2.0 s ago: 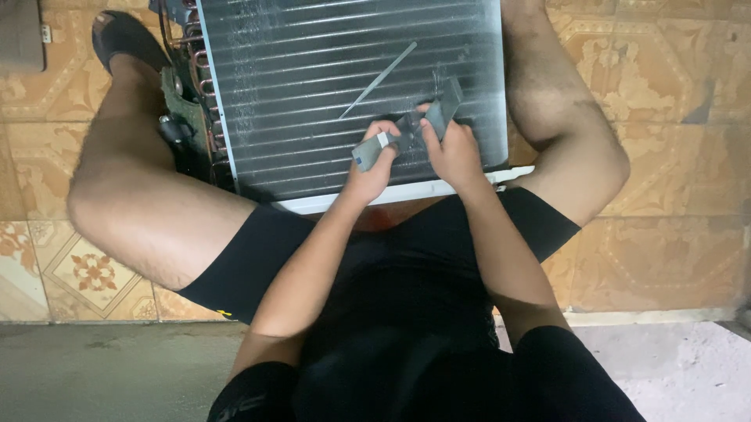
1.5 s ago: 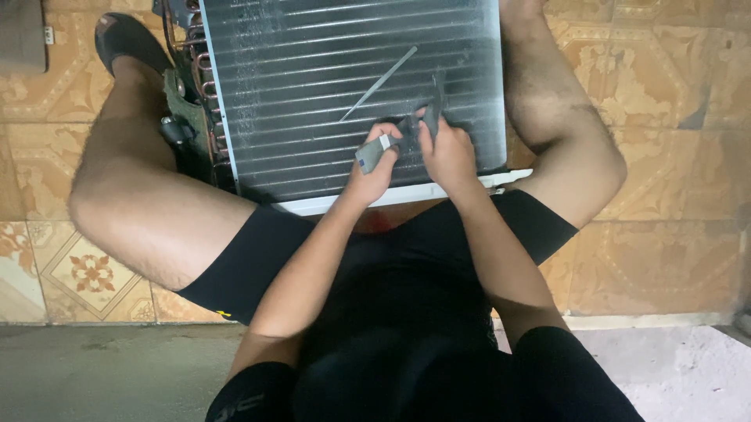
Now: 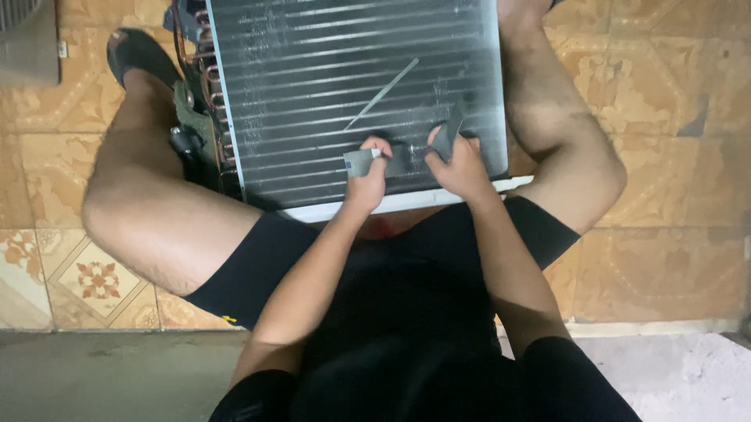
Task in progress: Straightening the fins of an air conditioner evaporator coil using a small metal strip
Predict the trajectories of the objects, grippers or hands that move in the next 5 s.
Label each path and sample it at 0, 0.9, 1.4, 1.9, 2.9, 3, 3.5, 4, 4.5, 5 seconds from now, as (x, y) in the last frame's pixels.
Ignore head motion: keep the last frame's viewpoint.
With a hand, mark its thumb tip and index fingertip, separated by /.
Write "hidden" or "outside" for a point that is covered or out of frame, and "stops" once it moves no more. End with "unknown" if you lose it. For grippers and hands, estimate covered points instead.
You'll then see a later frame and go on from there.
bent metal bracket with blue mark: (373, 158) (378, 161) (379, 155) (385, 159) (348, 180) (349, 184) (351, 176) (361, 182) (315, 148) (284, 116)
bent grey metal bracket: (446, 138) (441, 145) (443, 132) (441, 130) (406, 148) (405, 151) (419, 147) (421, 148) (423, 145) (427, 143)
left hand: (382, 161)/(390, 158) (386, 166)/(395, 159) (387, 163)/(398, 150) (392, 166)/(403, 157) (357, 189)/(369, 180) (360, 189)/(371, 178) (361, 168)/(364, 156) (375, 174)/(374, 159) (324, 148)/(299, 139) (332, 116)/(325, 94)
right hand: (430, 155)/(429, 146) (423, 161)/(424, 156) (427, 141)/(419, 131) (428, 142)/(417, 130) (393, 162)/(396, 160) (392, 165)/(396, 159) (404, 156)/(398, 145) stops

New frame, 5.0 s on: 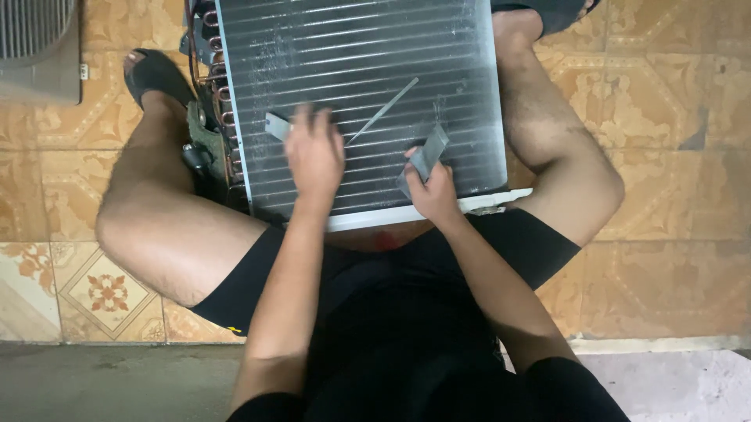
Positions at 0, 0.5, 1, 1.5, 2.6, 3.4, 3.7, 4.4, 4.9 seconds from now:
bent grey metal bracket: (425, 157) (424, 159) (406, 162) (401, 159) (392, 160) stops
thin pointed metal strip: (384, 110) (376, 95) (360, 170) (358, 168) (360, 171) (372, 179) (370, 178) stops
left hand: (335, 132)/(327, 111) (373, 135)/(363, 132) (371, 185)/(369, 167) (375, 185)/(376, 171) (379, 186)/(377, 174) (388, 193)/(382, 188) (382, 192)/(383, 181) stops
right hand: (405, 166)/(402, 156) (407, 167)/(403, 157) (393, 177)/(391, 170) (392, 176)/(390, 171) (386, 176)/(388, 172) (386, 164)/(391, 175) stops

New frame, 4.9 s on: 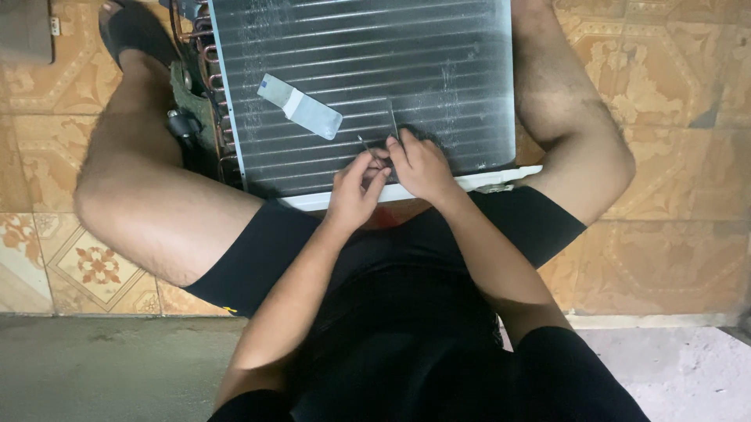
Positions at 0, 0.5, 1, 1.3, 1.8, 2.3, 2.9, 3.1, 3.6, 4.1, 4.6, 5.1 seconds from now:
bent grey metal bracket: (395, 130) (397, 130) (398, 129) (395, 129) (400, 129) (401, 129) (392, 129) (390, 129) (385, 127) (394, 128) (406, 124) (423, 125)
thin pointed metal strip: (372, 152) (364, 152) (370, 149) (368, 149) (366, 145) (365, 144) (369, 142) (369, 141) (362, 143) (378, 143) (364, 141) (360, 139)
left hand: (388, 171)/(388, 156) (386, 168)/(382, 159) (388, 170)/(385, 159) (388, 168)/(388, 157) (386, 165)/(382, 166) (384, 166)/(384, 159) (390, 169)/(387, 160) (391, 169)/(386, 160) (386, 168)/(380, 163) (396, 168)/(385, 167) (384, 161)/(380, 159) (376, 158)/(377, 138)
right hand: (391, 142)/(396, 149) (392, 142)/(397, 152) (390, 143)/(398, 147) (390, 143)/(399, 141) (398, 138)/(391, 148) (397, 141)/(396, 154) (391, 143)/(398, 143) (384, 144)/(392, 144) (387, 144)/(393, 149) (396, 141)/(393, 147) (403, 132)/(394, 146) (414, 132)/(402, 133)

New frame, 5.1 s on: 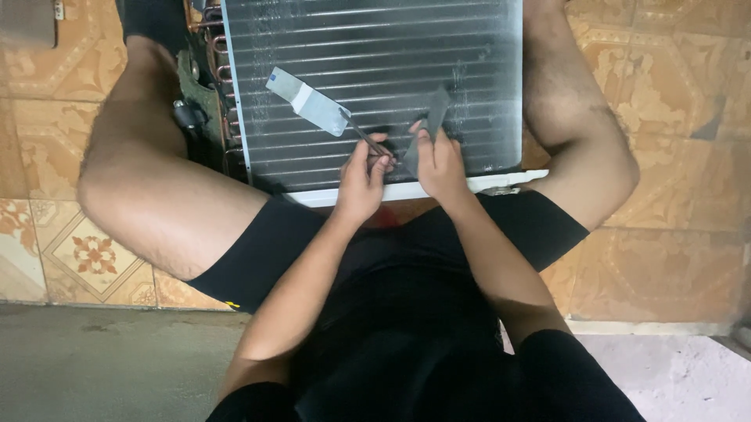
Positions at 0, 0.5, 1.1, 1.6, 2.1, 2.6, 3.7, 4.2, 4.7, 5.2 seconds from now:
bent grey metal bracket: (431, 125) (435, 129) (433, 125) (433, 122) (439, 105) (447, 106) stops
thin pointed metal strip: (366, 137) (357, 135) (369, 136) (372, 139) (368, 98) (382, 107) (398, 115) (397, 121) stops
left hand: (381, 156)/(383, 136) (383, 151)/(381, 137) (387, 150)/(389, 139) (391, 150)/(392, 139) (386, 120)/(389, 112) (397, 130)/(400, 118) (410, 134)/(415, 122) (411, 135)/(419, 121) (418, 141)/(421, 124) (417, 140)/(418, 127)
right hand: (422, 131)/(409, 133) (416, 141)/(419, 130) (418, 134)/(416, 112) (418, 136)/(414, 112) (429, 124)/(425, 114) (433, 118)/(426, 107) (442, 121)/(434, 116) stops

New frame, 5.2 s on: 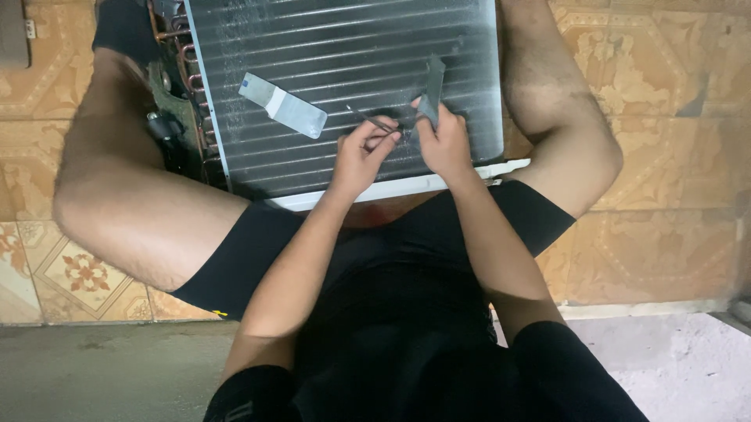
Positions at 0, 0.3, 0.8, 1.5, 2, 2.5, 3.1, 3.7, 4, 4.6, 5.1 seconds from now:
thin pointed metal strip: (374, 122) (377, 124) (386, 127) (394, 108) (378, 118) (382, 120) (379, 118) stops
left hand: (396, 137)/(396, 124) (396, 138)/(397, 124) (400, 139)/(404, 127) (410, 128)/(409, 126) (398, 133)/(399, 124) (397, 135)/(399, 126) (396, 135)/(400, 130) (393, 133)/(400, 121) stops

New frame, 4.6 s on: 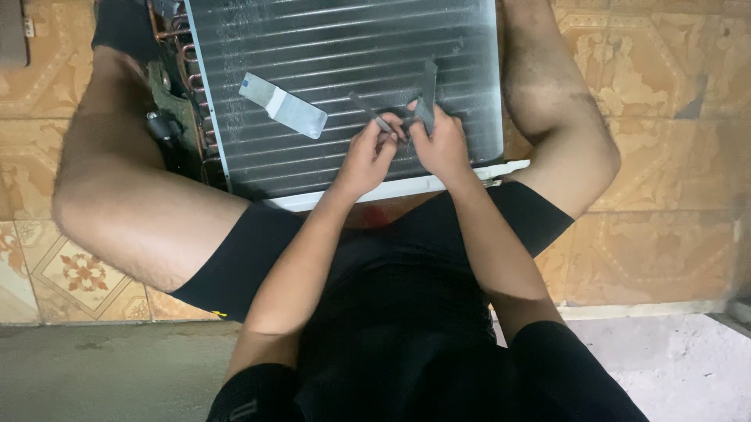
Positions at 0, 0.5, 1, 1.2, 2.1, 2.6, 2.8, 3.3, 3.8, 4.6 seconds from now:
bent grey metal bracket: (425, 104) (429, 105) (427, 105) (424, 106) (422, 104) (422, 104) (421, 103) (422, 103) (427, 104) (400, 123)
thin pointed metal strip: (377, 118) (375, 118) (377, 119) (378, 120) (381, 121) (380, 121) (385, 127) (381, 125) (363, 114) (326, 134)
left hand: (391, 137)/(398, 124) (389, 137)/(398, 121) (391, 138)/(399, 123) (391, 139)/(401, 124) (397, 137)/(402, 123) (398, 138)/(402, 126) (401, 141)/(403, 130) (399, 138)/(399, 136) (395, 126)/(392, 119) (355, 151)/(355, 140)
right hand: (417, 124)/(409, 112) (423, 118)/(413, 113) (417, 121)/(408, 113) (418, 122)/(409, 112) (412, 121)/(402, 111) (414, 120)/(406, 111) (414, 120)/(405, 112) (415, 119)/(404, 112) (418, 121)/(407, 111) (392, 140)/(385, 125)

